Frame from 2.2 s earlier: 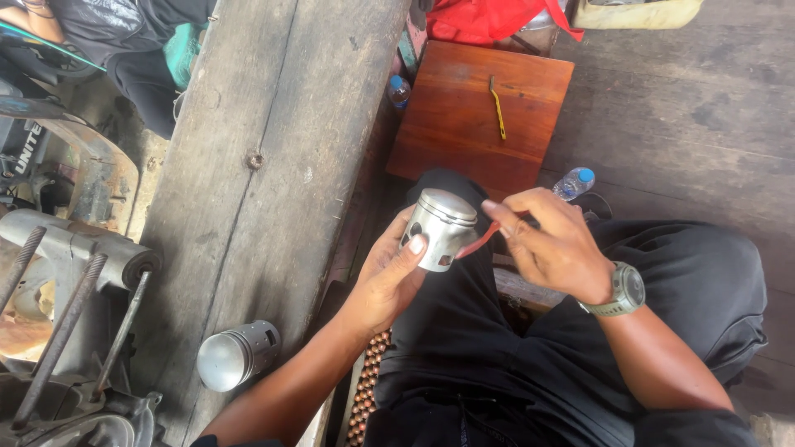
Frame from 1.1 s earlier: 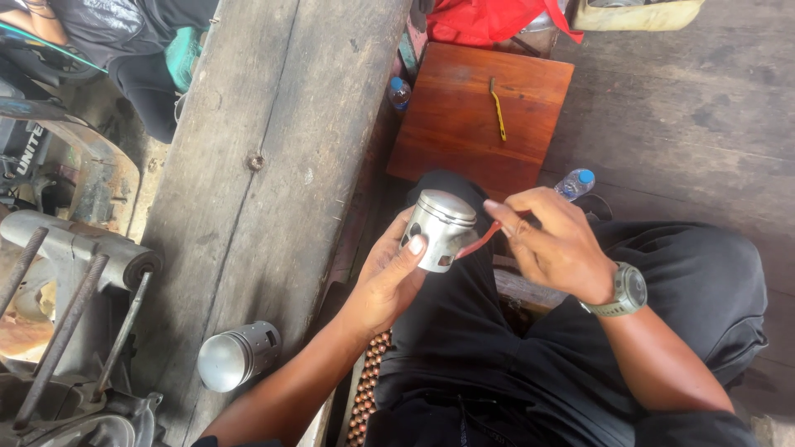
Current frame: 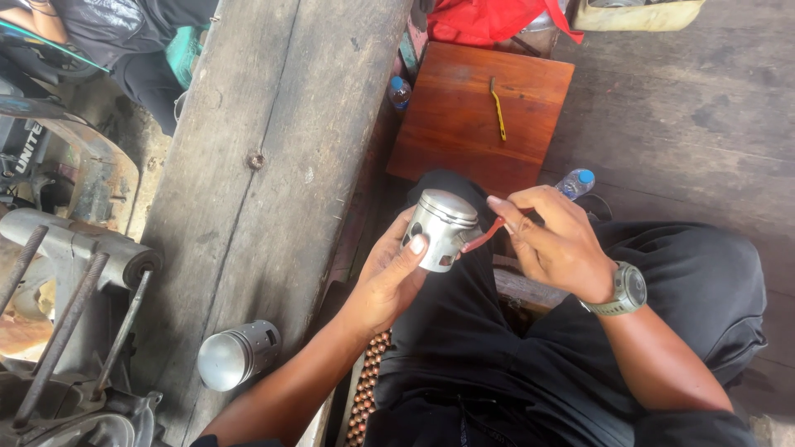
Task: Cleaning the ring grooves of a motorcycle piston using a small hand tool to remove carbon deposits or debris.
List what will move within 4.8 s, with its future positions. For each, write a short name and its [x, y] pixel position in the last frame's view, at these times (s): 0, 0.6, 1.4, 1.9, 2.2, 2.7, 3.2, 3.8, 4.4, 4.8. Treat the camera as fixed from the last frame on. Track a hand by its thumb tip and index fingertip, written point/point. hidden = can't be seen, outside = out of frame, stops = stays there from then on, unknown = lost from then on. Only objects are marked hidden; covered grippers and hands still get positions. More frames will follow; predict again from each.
red-handled wire brush: [487, 236] [471, 255] [474, 252] [484, 236] [474, 251] [487, 236] [474, 252] [481, 239] [472, 252] [471, 254]
right hand: [516, 218]/[494, 203] [501, 233]/[475, 221] [503, 229]/[477, 217] [511, 220]/[492, 206] [506, 229]/[475, 215] [517, 217]/[494, 202] [502, 228]/[480, 214] [515, 224]/[484, 208] [497, 232]/[478, 218] [497, 233]/[477, 221]

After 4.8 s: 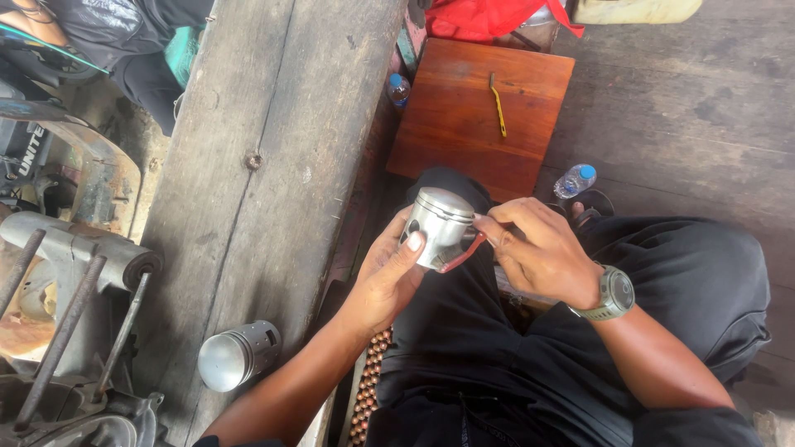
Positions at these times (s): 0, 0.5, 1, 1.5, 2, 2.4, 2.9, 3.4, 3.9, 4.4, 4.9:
red-handled wire brush: [470, 252] [480, 237] [485, 233] [468, 257] [473, 249] [484, 231] [477, 243] [481, 235] [484, 228] [474, 242] [485, 228]
right hand: [496, 231]/[475, 219] [510, 221]/[484, 205] [514, 218]/[488, 201] [495, 232]/[473, 220] [508, 222]/[483, 210] [513, 218]/[492, 202] [503, 223]/[483, 208] [512, 219]/[487, 203] [514, 217]/[492, 199] [505, 223]/[482, 208] [517, 211]/[496, 194]

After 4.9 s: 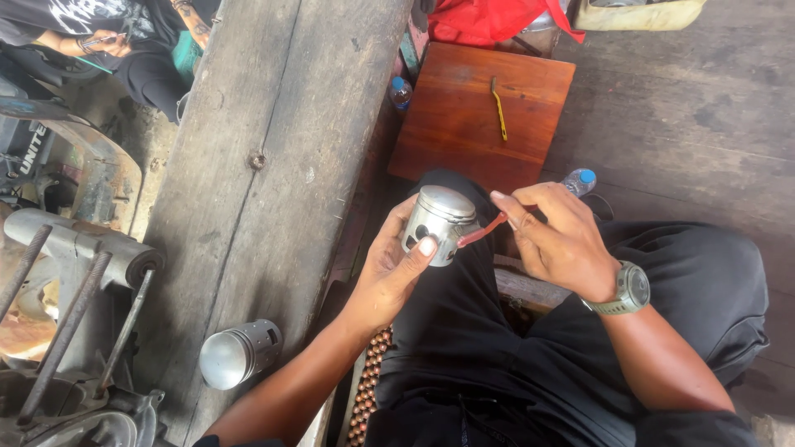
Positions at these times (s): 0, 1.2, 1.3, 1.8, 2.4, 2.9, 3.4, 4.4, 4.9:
right hand: [518, 213]/[498, 197] [510, 222]/[486, 208] [511, 221]/[487, 207] [519, 216]/[495, 200] [518, 215]/[499, 199] [513, 222]/[491, 207] [518, 216]/[496, 200] [517, 217]/[494, 206] [520, 214]/[499, 198]

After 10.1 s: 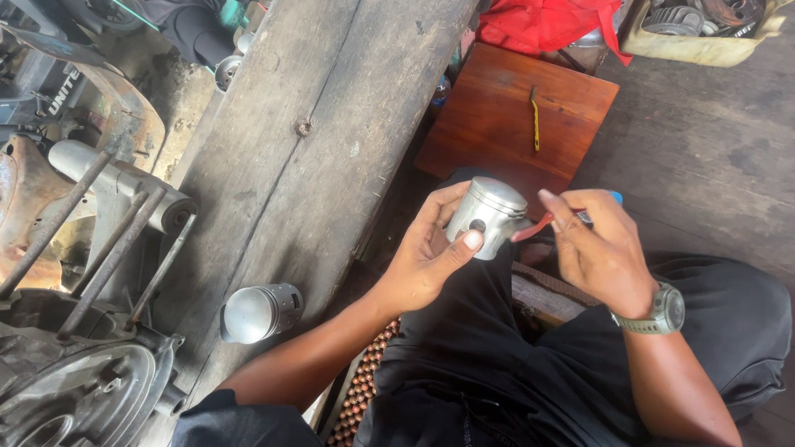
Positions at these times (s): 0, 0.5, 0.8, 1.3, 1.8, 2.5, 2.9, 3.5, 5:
red-handled wire brush: [537, 227] [536, 230] [543, 223] [530, 238] [536, 233] [533, 237] [528, 243] [533, 238] [538, 228]
right hand: [565, 216]/[547, 194] [563, 222]/[545, 196] [572, 213]/[551, 192] [553, 221]/[538, 204] [559, 217]/[545, 200] [557, 220]/[542, 202] [553, 225]/[537, 207] [558, 222]/[544, 207] [564, 216]/[551, 200]

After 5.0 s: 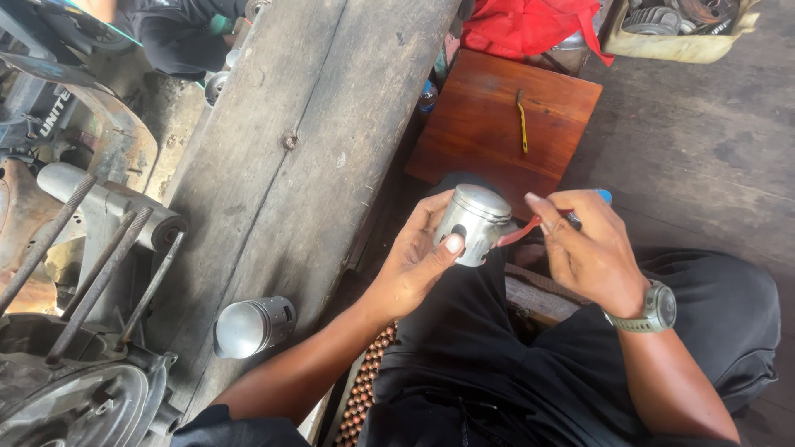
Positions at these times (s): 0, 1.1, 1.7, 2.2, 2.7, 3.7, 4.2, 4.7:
red-handled wire brush: [523, 231] [511, 247] [515, 242] [519, 235] [515, 241] [512, 244] [517, 237] [513, 245]
right hand: [548, 218]/[534, 203] [538, 228]/[520, 212] [541, 224]/[526, 211] [546, 220]/[529, 205] [539, 225]/[523, 209] [538, 227]/[520, 210] [545, 219]/[523, 200] [536, 227]/[521, 213]

